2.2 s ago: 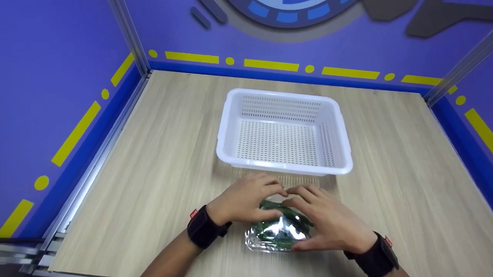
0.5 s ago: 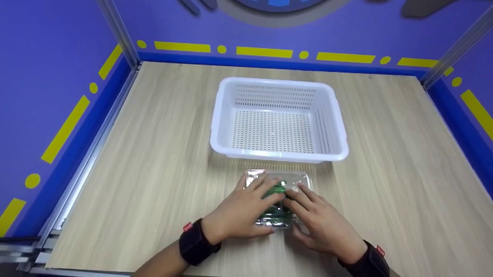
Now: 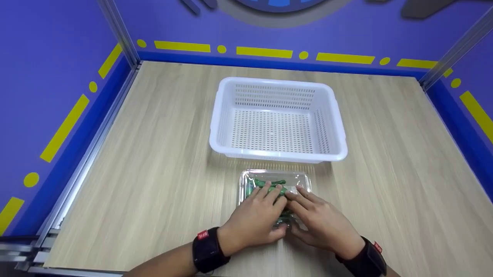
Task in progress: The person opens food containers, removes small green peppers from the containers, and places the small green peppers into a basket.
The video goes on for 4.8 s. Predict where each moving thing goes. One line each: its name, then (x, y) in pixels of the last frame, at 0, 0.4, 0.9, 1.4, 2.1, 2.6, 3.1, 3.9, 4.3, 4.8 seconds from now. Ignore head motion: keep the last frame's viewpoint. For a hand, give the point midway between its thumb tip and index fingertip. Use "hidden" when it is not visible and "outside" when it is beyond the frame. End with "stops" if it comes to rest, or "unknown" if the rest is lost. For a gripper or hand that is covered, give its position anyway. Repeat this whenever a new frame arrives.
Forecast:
left hand: (286, 214) (288, 211) (288, 212) (288, 210) (277, 216) (255, 215) (257, 216) (256, 214) (258, 214) (253, 212)
right hand: (289, 216) (292, 217) (307, 219) (304, 215) (303, 215) (299, 215) (270, 214) stops

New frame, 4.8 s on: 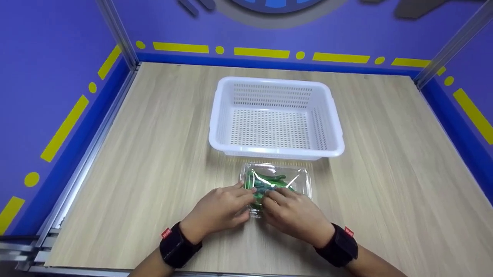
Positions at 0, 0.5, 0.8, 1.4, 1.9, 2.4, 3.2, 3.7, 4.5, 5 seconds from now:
clear plastic clamshell container: (276, 191) (274, 195) (272, 200) (271, 209) (271, 210) (268, 215) (266, 214) (262, 215) (260, 206) (260, 204)
small green pepper: hidden (251, 202) (252, 210) (247, 214) (247, 217) (245, 220) (241, 212) (239, 204) (246, 186) (253, 183)
small green pepper: hidden (282, 194) (279, 195) (281, 204) (280, 205) (280, 211) (277, 215) (270, 220) (262, 212) (263, 210)
left hand: (252, 208) (252, 205) (252, 204) (252, 178) (245, 174) (244, 173) (241, 194) (250, 187) (267, 174) (274, 172)
right hand: (267, 208) (301, 203) (299, 201) (309, 182) (309, 174) (311, 179) (319, 194) (323, 212) (328, 240) (360, 223)

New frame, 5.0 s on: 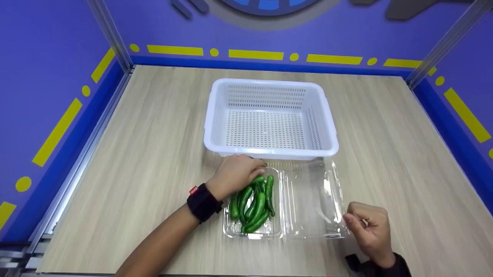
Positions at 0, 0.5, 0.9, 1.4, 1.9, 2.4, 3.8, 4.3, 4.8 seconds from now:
small green pepper: (248, 184) (254, 182) (252, 183) (247, 183) (245, 184) (246, 184) (257, 177) (272, 152) (280, 131)
left hand: (269, 172) (271, 171) (266, 171) (259, 169) (255, 168) (245, 171) (235, 158) stops
right hand: (354, 221) (344, 205) (293, 200) (272, 189) (255, 188) (253, 187) (267, 178) (280, 156) (287, 136)

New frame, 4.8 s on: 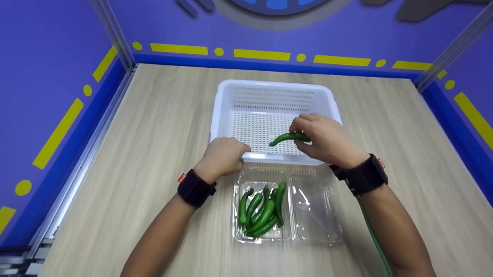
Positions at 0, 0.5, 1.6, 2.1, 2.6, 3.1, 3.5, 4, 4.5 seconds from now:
small green pepper: (290, 136) (291, 124) (293, 110) (293, 113) (295, 115) stops
right hand: (297, 142) (299, 129) (298, 115) (301, 117) (304, 118) (305, 118) (305, 117) stops

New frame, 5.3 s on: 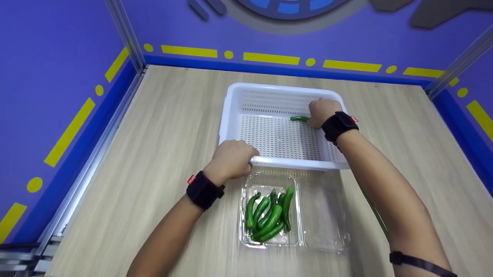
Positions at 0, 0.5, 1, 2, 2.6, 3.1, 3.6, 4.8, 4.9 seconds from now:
right hand: (317, 122) (307, 114) (308, 114) (288, 170) (280, 191) (276, 206) (276, 214) stops

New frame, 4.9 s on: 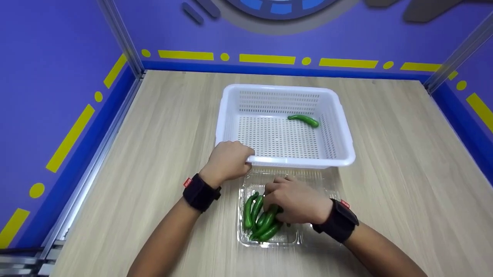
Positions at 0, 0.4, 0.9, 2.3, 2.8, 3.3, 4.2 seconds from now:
small green pepper: (269, 219) (269, 219) (269, 219) (276, 185) (279, 170) (284, 155) (298, 135)
right hand: (276, 216) (276, 214) (275, 214) (286, 187) (291, 172) (294, 159) (308, 140)

